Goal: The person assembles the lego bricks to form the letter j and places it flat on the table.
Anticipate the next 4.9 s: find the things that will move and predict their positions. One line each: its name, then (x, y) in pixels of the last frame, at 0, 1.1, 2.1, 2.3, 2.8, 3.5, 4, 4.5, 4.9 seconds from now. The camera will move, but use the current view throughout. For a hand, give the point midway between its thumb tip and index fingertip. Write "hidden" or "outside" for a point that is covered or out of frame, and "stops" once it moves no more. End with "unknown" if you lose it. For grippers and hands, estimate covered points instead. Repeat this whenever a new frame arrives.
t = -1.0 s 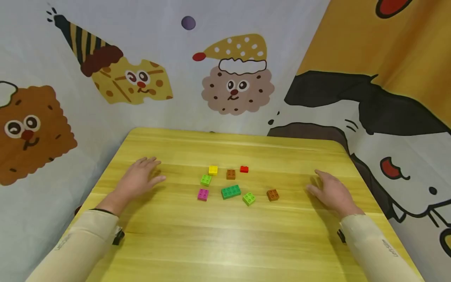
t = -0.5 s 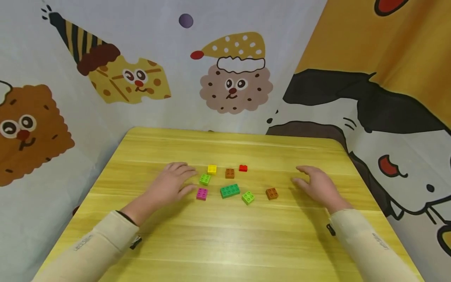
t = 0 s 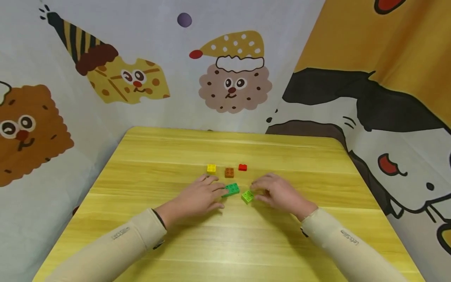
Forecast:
lime green square lego brick: (247, 197) (243, 181) (240, 184) stops
magenta square lego brick: (201, 193) (201, 193) (201, 193) (201, 193) (201, 193) (201, 193) (201, 194) (221, 181) (222, 182)
left hand: (228, 199) (229, 190) (229, 190) (229, 190) (229, 190) (214, 182) (207, 197) (225, 185) (226, 187)
right hand: (255, 195) (243, 182) (237, 185) stops

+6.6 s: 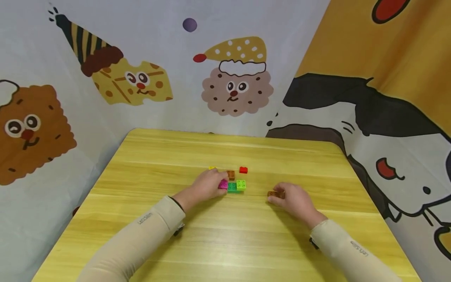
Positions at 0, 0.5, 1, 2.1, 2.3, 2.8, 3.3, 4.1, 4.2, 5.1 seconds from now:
brown square lego brick: (273, 194) (261, 187) (248, 177) (242, 182) stops
right hand: (272, 197) (262, 187) (249, 178) (243, 178) (243, 176) (242, 178) stops

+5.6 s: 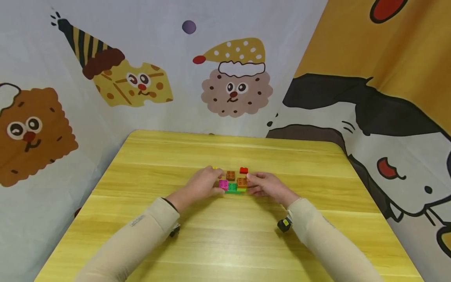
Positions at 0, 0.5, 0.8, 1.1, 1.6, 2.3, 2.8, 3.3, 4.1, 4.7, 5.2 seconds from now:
long dark green lego brick: (232, 188) (232, 188) (232, 188) (232, 188) (232, 188) (232, 189) (228, 188) (223, 189) stops
lime green square lego brick: (241, 189) (241, 189) (241, 189) (241, 189) (241, 189) (241, 190) (237, 189) (231, 188) hidden hidden hidden
magenta square lego brick: (223, 185) (223, 185) (223, 185) (223, 185) (223, 185) (223, 185) (219, 185) (215, 187) hidden hidden hidden
brown square lego brick: (242, 183) (242, 183) (242, 183) (242, 183) (242, 183) (242, 183) (238, 183) (232, 183) hidden hidden hidden
lime green square lego brick: hidden (205, 181) (206, 181) (206, 181) (205, 182) (206, 183) (209, 172) (227, 174) (233, 178) stops
left hand: (225, 186) (212, 186) (209, 185) (210, 185) (210, 185) (209, 185) (211, 174) (230, 174) (236, 179) stops
right hand: (249, 177) (254, 182) (254, 185) (250, 184) (245, 184) (244, 185) (240, 184) (236, 181) stops

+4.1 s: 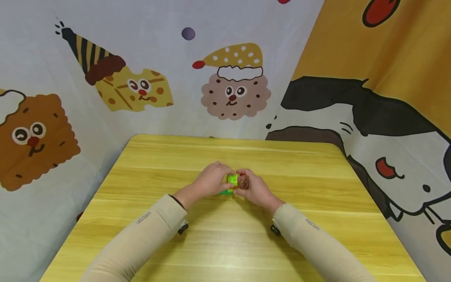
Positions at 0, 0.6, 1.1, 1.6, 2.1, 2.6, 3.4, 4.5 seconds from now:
left hand: (236, 181) (235, 182) (234, 182) (234, 183) (232, 185) (231, 184) (224, 182) (221, 198)
right hand: (236, 182) (235, 182) (234, 182) (234, 176) (230, 179) (230, 180) (245, 172) (232, 179)

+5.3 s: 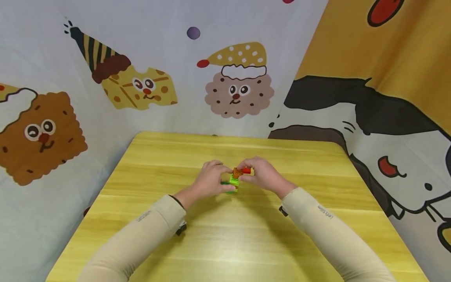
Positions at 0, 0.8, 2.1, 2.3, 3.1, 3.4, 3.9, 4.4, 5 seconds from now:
yellow square lego brick: (217, 171) (217, 171) (217, 171) (217, 171) (217, 171) (217, 170) (216, 168) (235, 169) (235, 171)
left hand: (235, 180) (235, 181) (234, 181) (234, 181) (221, 165) (219, 171) (220, 169) (238, 171) (238, 173)

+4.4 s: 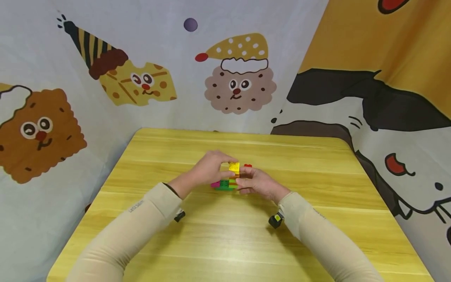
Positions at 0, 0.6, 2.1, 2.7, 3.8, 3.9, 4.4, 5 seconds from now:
lime green square lego brick: (233, 181) (233, 181) (233, 181) (233, 181) (234, 172) stops
brown square lego brick: (234, 177) (234, 177) (234, 177) (234, 177) (233, 167) stops
small red lego brick: (248, 166) (248, 166) (248, 166) (248, 166) hidden hidden (247, 167) (234, 158)
left hand: (237, 169) (238, 172) (237, 173) (216, 184) (223, 186) (223, 186) (214, 178) (205, 181)
right hand: (236, 175) (237, 170) (238, 169) (236, 169) (233, 157) (233, 158) (249, 164) (237, 158)

